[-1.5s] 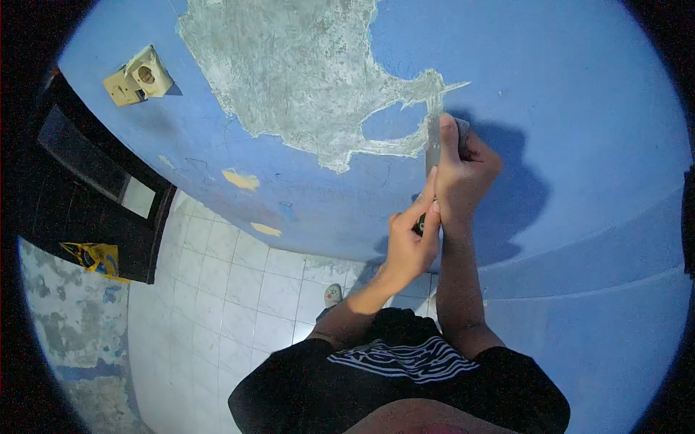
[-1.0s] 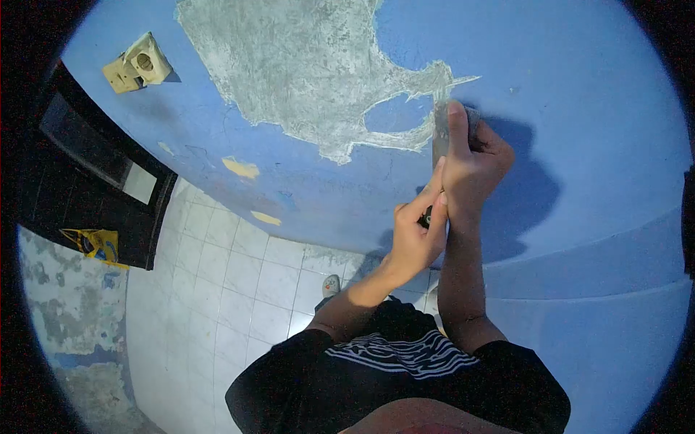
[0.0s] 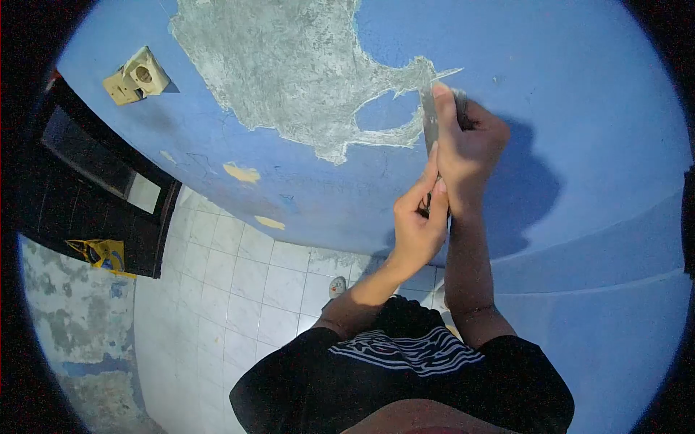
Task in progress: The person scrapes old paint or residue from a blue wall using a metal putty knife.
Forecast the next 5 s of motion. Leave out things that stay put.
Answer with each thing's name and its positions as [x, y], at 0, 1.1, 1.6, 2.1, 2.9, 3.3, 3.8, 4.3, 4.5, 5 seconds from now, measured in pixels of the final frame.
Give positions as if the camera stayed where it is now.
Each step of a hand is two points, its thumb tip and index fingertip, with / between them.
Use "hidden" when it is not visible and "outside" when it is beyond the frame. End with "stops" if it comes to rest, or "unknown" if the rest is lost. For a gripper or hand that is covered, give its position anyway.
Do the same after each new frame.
metal putty knife with black handle: [431, 146] [414, 201] [435, 197] [449, 185] [444, 186] [455, 180] [450, 178] [445, 185] [444, 180] [449, 175]
left hand: [440, 182]/[431, 147] [412, 219]/[427, 221] [429, 209]/[453, 226] [440, 195]/[471, 214] [435, 196]/[465, 217] [447, 189]/[476, 208] [443, 186]/[472, 209] [438, 196]/[469, 219] [440, 191]/[471, 213] [444, 188]/[474, 211]
right hand: [442, 90]/[446, 123] [408, 155]/[388, 158] [448, 165]/[450, 141] [421, 172]/[432, 161] [414, 158]/[427, 159] [427, 158]/[441, 157] [430, 166]/[437, 158] [418, 162]/[432, 164] [419, 157]/[431, 161] [422, 159]/[432, 157]

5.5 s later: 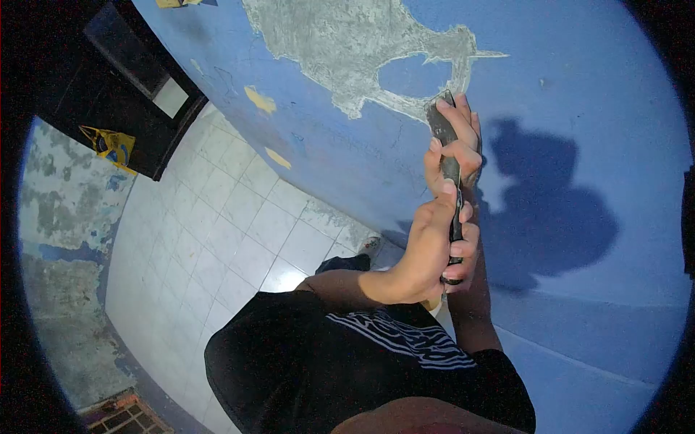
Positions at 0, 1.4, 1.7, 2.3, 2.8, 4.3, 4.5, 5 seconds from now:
metal putty knife with black handle: [450, 171] [344, 176] [336, 135] [338, 125] [306, 114] [266, 56] [292, 55] [259, 11]
left hand: [441, 177]/[465, 214] [329, 204]/[334, 174] [313, 160]/[322, 139] [306, 144]/[316, 127] [285, 132]/[294, 116] [249, 69]/[245, 54] [268, 68]/[266, 57] [243, 24]/[241, 11]
right hand: [431, 136]/[445, 141] [378, 199]/[377, 187] [342, 172]/[352, 156] [377, 118]/[356, 128] [378, 146]/[365, 155] [340, 291]/[343, 297] [342, 294]/[344, 296] [348, 285]/[349, 289]

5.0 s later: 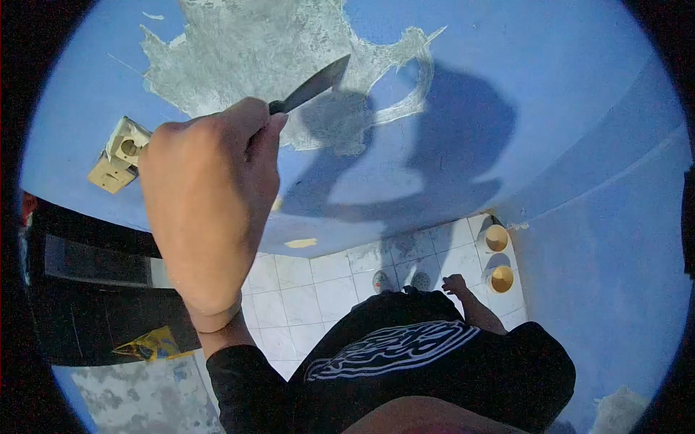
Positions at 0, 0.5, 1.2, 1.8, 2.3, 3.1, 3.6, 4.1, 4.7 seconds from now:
metal putty knife with black handle: [291, 102] [370, 79] [390, 72] [396, 84] [395, 257] [421, 259] [396, 192] [365, 173] [365, 166]
left hand: [286, 120]/[268, 112] [341, 105]/[323, 94] [363, 75]/[335, 71] [375, 68]/[355, 67] [375, 265]/[377, 258] [428, 278]/[426, 259] [392, 221]/[392, 200] [357, 203]/[355, 176] [357, 192]/[356, 175]
right hand: [439, 281]/[442, 283] [443, 284]/[443, 291] [442, 267]/[442, 273] [480, 287]/[481, 292] [451, 275]/[451, 277] [409, 232]/[408, 223] [408, 160]/[406, 168] [369, 130]/[371, 140] [373, 122]/[373, 140]

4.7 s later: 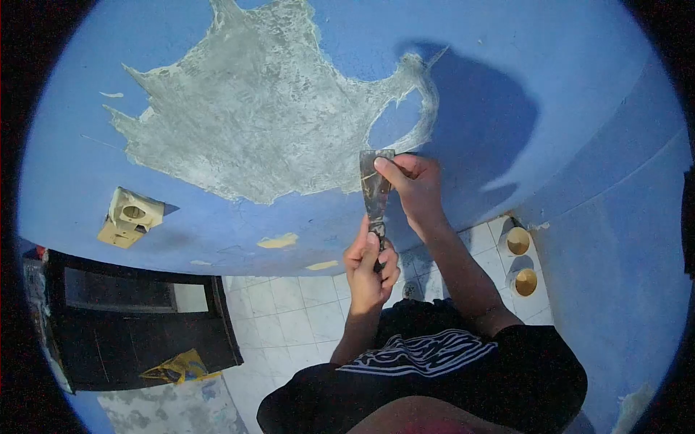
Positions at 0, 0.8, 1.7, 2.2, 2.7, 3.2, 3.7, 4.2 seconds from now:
metal putty knife with black handle: [376, 207] [364, 203] [369, 206] [373, 208] [382, 204] [348, 185] [384, 211] [407, 210]
left hand: [369, 236]/[367, 214] [362, 233]/[358, 209] [372, 230]/[367, 205] [376, 229]/[370, 206] [387, 222]/[379, 199] [335, 211]/[335, 185] [384, 236]/[377, 210] [411, 231]/[400, 209]
right hand: [379, 161]/[381, 179] [376, 159]/[375, 178] [376, 159]/[377, 179] [377, 160]/[381, 180] [378, 157]/[397, 178] [383, 153]/[370, 172] [399, 163]/[394, 180] [402, 156]/[406, 174]

